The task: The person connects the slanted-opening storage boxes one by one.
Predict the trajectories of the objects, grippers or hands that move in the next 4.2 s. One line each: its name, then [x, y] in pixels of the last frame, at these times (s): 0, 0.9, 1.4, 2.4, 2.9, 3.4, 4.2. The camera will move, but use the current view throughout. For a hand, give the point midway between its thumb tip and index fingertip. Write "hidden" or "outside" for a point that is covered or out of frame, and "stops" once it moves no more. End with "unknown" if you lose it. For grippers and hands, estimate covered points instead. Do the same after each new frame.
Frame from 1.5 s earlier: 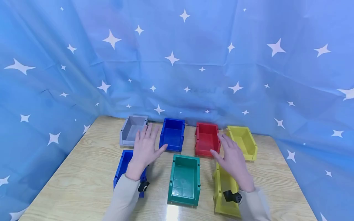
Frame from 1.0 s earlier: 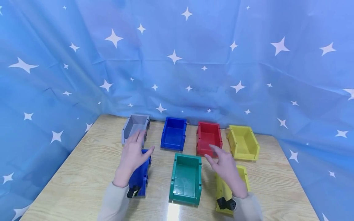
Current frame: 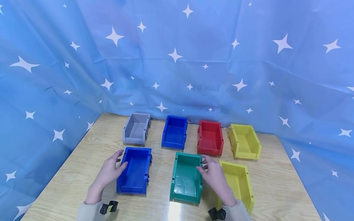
green storage bin: [187, 177] [187, 177] [187, 177] [185, 170] [181, 166] [175, 164] [163, 163]
right hand: [203, 162] [203, 164] [204, 164] [202, 157] [197, 152] [191, 149] [180, 147]

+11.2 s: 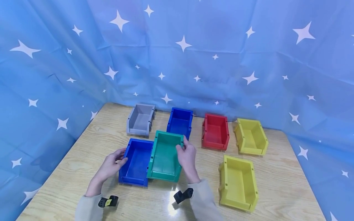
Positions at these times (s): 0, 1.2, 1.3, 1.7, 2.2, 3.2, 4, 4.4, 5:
green storage bin: [166, 156] [178, 159] [178, 159] [176, 160] [175, 160] stops
blue storage bin: [137, 162] [144, 164] stops
left hand: [131, 153] [138, 156] stops
right hand: [186, 139] [194, 142] [194, 142] [193, 143] [192, 143] [190, 142] [190, 142] [167, 147] [156, 158]

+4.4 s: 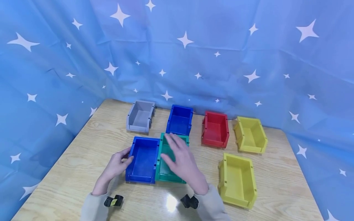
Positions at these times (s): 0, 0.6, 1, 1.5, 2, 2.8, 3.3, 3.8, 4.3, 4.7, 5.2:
right hand: [168, 144] [156, 155] [158, 152] [158, 153] [157, 154] [156, 154] [148, 155] unknown

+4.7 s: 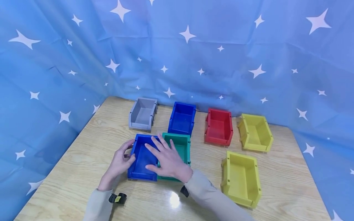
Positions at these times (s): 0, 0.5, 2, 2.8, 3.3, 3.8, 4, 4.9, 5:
green storage bin: [175, 157] [175, 158] hidden [174, 164] [173, 165] hidden hidden [174, 167] [174, 167]

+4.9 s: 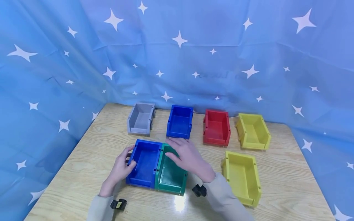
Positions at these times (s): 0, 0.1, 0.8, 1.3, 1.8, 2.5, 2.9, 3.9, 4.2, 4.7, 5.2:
yellow storage bin: [242, 178] [242, 178] [242, 178] [242, 178] [242, 178] [241, 178] [242, 178] [239, 174] [234, 171] [223, 169] [212, 166]
right hand: [169, 148] [174, 147] [215, 147] [240, 155] [259, 163] [258, 167] [259, 167] [258, 162] [252, 159] [240, 156] [229, 153]

